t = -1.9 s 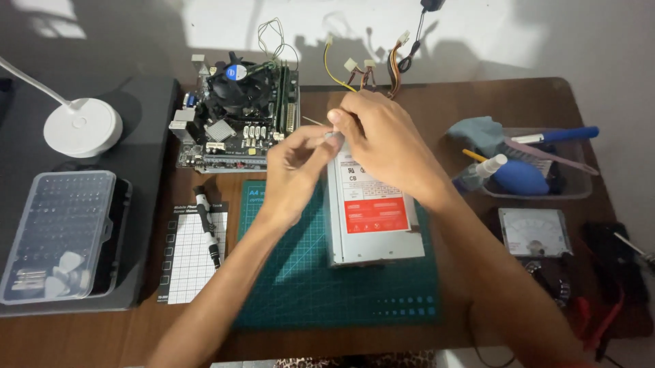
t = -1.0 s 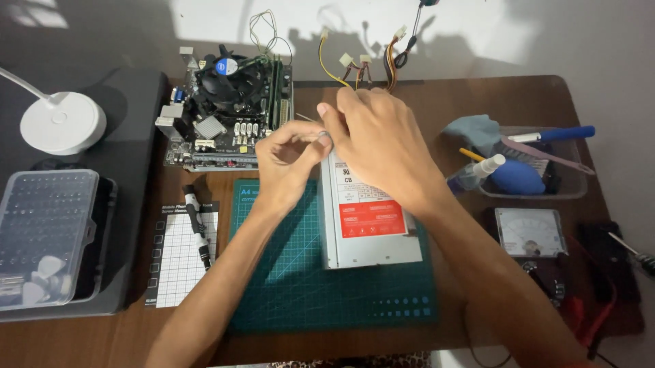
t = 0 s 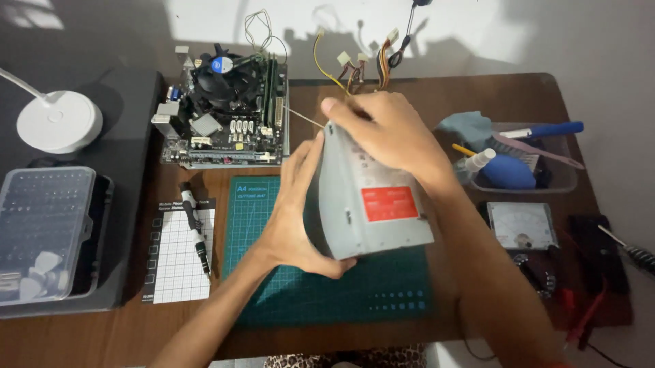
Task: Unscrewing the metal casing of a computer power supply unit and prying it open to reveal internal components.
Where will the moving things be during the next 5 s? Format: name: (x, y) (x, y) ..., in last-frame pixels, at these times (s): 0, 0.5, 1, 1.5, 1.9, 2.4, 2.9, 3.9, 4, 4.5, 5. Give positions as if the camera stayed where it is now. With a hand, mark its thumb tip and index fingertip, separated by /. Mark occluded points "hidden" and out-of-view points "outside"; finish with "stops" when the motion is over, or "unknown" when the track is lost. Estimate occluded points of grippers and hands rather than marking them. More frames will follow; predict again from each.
computer power supply unit with cables: (366, 194) (357, 193) (339, 186) (327, 185) (318, 184) (317, 187) (333, 200) (337, 191) (342, 190) (351, 196) (345, 197)
grey U-shaped metal power supply cover: (384, 187) (389, 177) (360, 146) (345, 140) (335, 138) (332, 136) (350, 152) (351, 117) (356, 118) (369, 127) (360, 121)
left hand: (351, 260)/(317, 135) (361, 250)/(329, 128) (326, 219)/(298, 109) (306, 210)/(288, 109) (295, 211)/(279, 113) (292, 209)/(277, 114) (308, 232)/(290, 125) (312, 168)/(332, 137) (326, 174)/(345, 141) (324, 189)/(339, 135) (317, 186)/(334, 145)
right hand: (324, 106)/(352, 142) (345, 90)/(366, 127) (369, 183)/(338, 92) (353, 186)/(342, 111) (367, 196)/(328, 94) (379, 124)/(325, 92) (366, 122)/(317, 100) (387, 163)/(337, 114) (390, 163)/(338, 119) (411, 163)/(351, 117) (396, 145)/(368, 121)

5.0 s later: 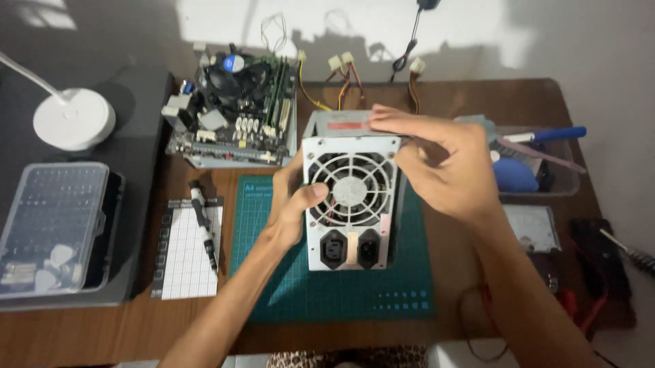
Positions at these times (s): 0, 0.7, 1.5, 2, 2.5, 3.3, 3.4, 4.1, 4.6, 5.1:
computer power supply unit with cables: (351, 197) (351, 185) (341, 193) (337, 192) (305, 179) (303, 195) (301, 198) (298, 209) (297, 214) (308, 215)
grey U-shaped metal power supply cover: (366, 125) (405, 190) (386, 196) (385, 191) (407, 178) (425, 180) (423, 176) (439, 172) (422, 170) (430, 160)
left hand: (324, 186)/(340, 147) (319, 169)/(339, 166) (385, 154)/(321, 124) (377, 149)/(305, 89) (313, 135)/(286, 116) (267, 159)/(253, 153) (260, 171)/(247, 159) (239, 209)/(240, 184) (243, 206)/(240, 180) (251, 206)/(249, 203)
right hand: (401, 148)/(374, 125) (404, 108)/(385, 96) (369, 116)/(348, 104) (389, 112)/(368, 103) (422, 107)/(411, 98) (433, 101)/(413, 92) (430, 102)/(409, 93) (456, 100)/(436, 98) (441, 96)/(414, 89) (454, 81)/(439, 80)

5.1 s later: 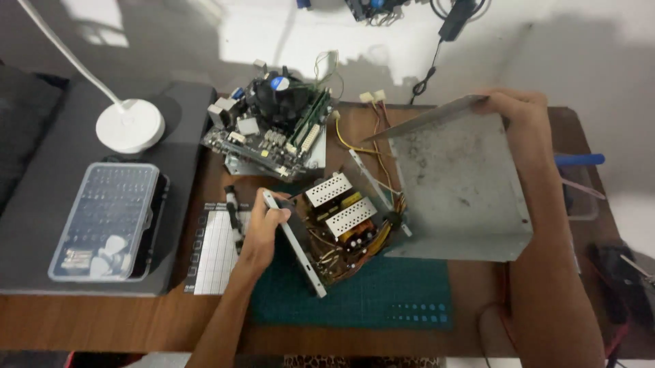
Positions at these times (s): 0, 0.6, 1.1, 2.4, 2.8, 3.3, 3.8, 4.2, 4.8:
grey U-shaped metal power supply cover: (455, 176) (456, 171) (465, 160) (340, 117) (327, 70) (276, 67) (273, 52) (270, 71) (264, 72)
left hand: (285, 211)/(283, 208) (279, 202)/(268, 212) (308, 194)/(310, 193) (292, 119)/(287, 102) (275, 77)/(268, 64) (229, 85)/(220, 73) (225, 76)/(223, 67) (216, 81)/(226, 89) (176, 67)/(222, 86)
right hand: (480, 105)/(466, 104) (490, 103)/(509, 117) (506, 90)/(509, 99) (401, 105)/(395, 96) (380, 88)/(385, 62) (322, 82)/(329, 63) (317, 73)/(321, 61) (304, 90)/(315, 76) (310, 85)/(313, 83)

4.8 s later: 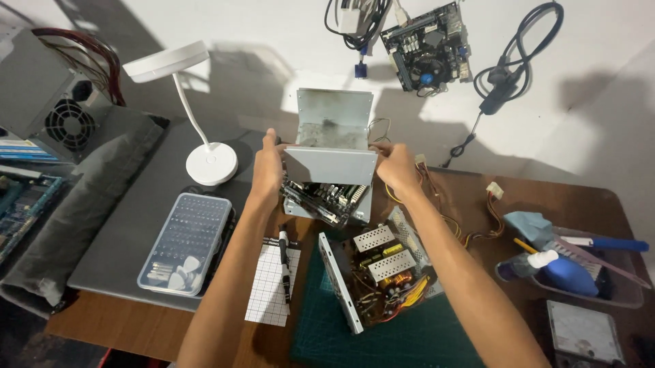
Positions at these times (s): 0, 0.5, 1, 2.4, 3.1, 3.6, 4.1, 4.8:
left hand: (270, 132)/(297, 146) (289, 209)/(280, 172) (358, 281)/(317, 243) (354, 288)/(328, 235) (352, 290)/(328, 237) (358, 271)/(331, 222) (372, 287)/(339, 234) (373, 290)/(344, 227)
right hand: (368, 150)/(369, 147) (399, 162)/(400, 161) (400, 230)/(397, 205) (422, 236)/(414, 221) (447, 220)/(461, 257) (466, 217)/(471, 251) (450, 226)/(464, 249) (426, 258)/(425, 255)

